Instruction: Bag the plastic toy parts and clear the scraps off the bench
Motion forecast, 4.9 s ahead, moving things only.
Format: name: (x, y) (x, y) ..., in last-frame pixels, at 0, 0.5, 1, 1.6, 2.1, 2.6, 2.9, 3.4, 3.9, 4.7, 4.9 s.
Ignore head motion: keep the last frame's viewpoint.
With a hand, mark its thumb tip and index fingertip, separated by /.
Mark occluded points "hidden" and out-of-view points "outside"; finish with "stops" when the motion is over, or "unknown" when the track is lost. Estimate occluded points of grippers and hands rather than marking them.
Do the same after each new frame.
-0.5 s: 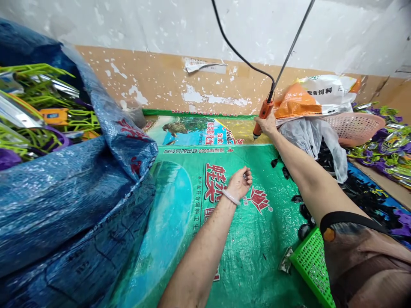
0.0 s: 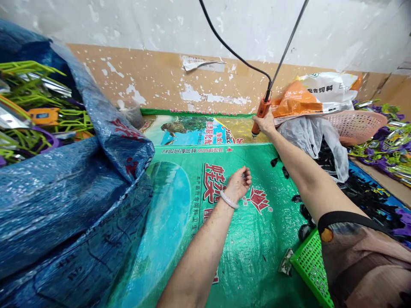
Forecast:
orange electric screwdriver: (261, 115) (260, 112) (259, 111) (254, 116) (243, 109) (248, 104) (243, 114) (244, 108) (224, 128) (281, 135) (283, 138)
right hand: (253, 117)/(260, 106) (251, 114)/(257, 103) (250, 113)/(256, 102) (246, 118)/(253, 102) (235, 111)/(240, 103) (237, 108)/(242, 104) (232, 118)/(240, 113) (233, 112)/(241, 106) (212, 134)/(220, 125) (269, 144)/(275, 132) (270, 146)/(275, 136)

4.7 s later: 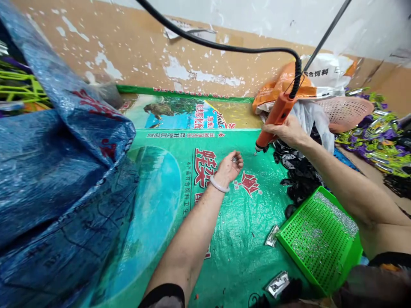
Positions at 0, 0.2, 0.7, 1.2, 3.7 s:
orange electric screwdriver: (275, 120) (277, 123) (303, 105) (393, 133) (216, 95)
handful of small screws: (235, 160) (236, 160) (254, 164) (286, 203) hidden
left hand: (236, 151)/(238, 153) (236, 152)/(239, 153) (252, 156)/(257, 157) (291, 188)/(293, 189) (202, 137)/(206, 135)
right hand: (263, 128)/(269, 116) (263, 131)/(269, 120) (279, 120)/(281, 111) (371, 144)/(352, 130) (206, 99)/(212, 92)

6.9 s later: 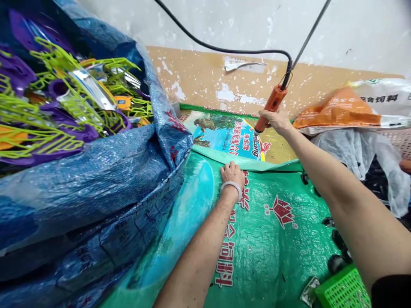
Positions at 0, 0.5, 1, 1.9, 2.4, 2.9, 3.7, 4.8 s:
orange electric screwdriver: (270, 109) (273, 121) (260, 120) (287, 112) (295, 97) (281, 114) (345, 110) hidden
green woven sack sheet: (230, 227) (229, 226) (229, 225) (229, 221) (230, 221) (229, 226) (229, 226) (230, 213)
handful of small screws: hidden hidden hidden hidden hidden (249, 162) (278, 186) hidden
left hand: (241, 170)/(238, 170) (241, 170)/(238, 169) (240, 170)/(237, 169) (241, 169)/(238, 168) (243, 159)/(245, 155) (246, 153)/(249, 156) (289, 173)/(289, 177) (273, 149)/(273, 144)
right hand: (258, 112)/(266, 107) (262, 124)/(271, 120) (250, 124)/(258, 120) (274, 116)/(283, 112) (279, 98)/(288, 96) (264, 117)/(273, 114) (322, 112)/(327, 108) unknown

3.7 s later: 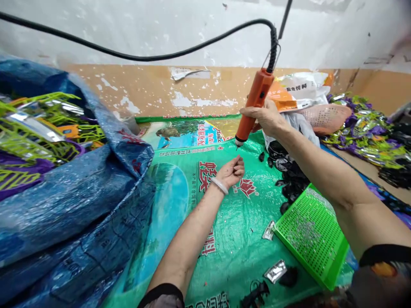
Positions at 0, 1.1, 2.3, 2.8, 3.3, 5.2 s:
orange electric screwdriver: (254, 106) hidden hidden hidden (227, 119) (216, 117)
green woven sack sheet: (207, 218) (208, 206) (209, 219) stops
left hand: (241, 158)/(240, 160) (232, 142)/(230, 139) (237, 176)/(238, 179) (242, 188)/(240, 188) (246, 188)/(242, 187) (247, 187)/(243, 187)

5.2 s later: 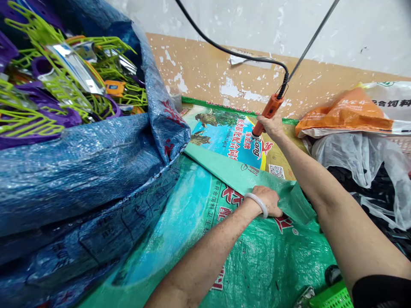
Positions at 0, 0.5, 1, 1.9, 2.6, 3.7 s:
orange electric screwdriver: (267, 115) (265, 117) (247, 111) (281, 127) (288, 126) (289, 122)
left hand: (281, 214)/(273, 208) (282, 214)/(274, 209) (283, 216)/(273, 210) (252, 163)/(252, 165) (255, 163)/(257, 163) (253, 160)/(252, 159)
right hand: (257, 116)/(266, 115) (254, 120)/(263, 116) (235, 115)/(243, 112) (264, 137)/(267, 123) (273, 136)/(276, 120) (273, 129)/(282, 113)

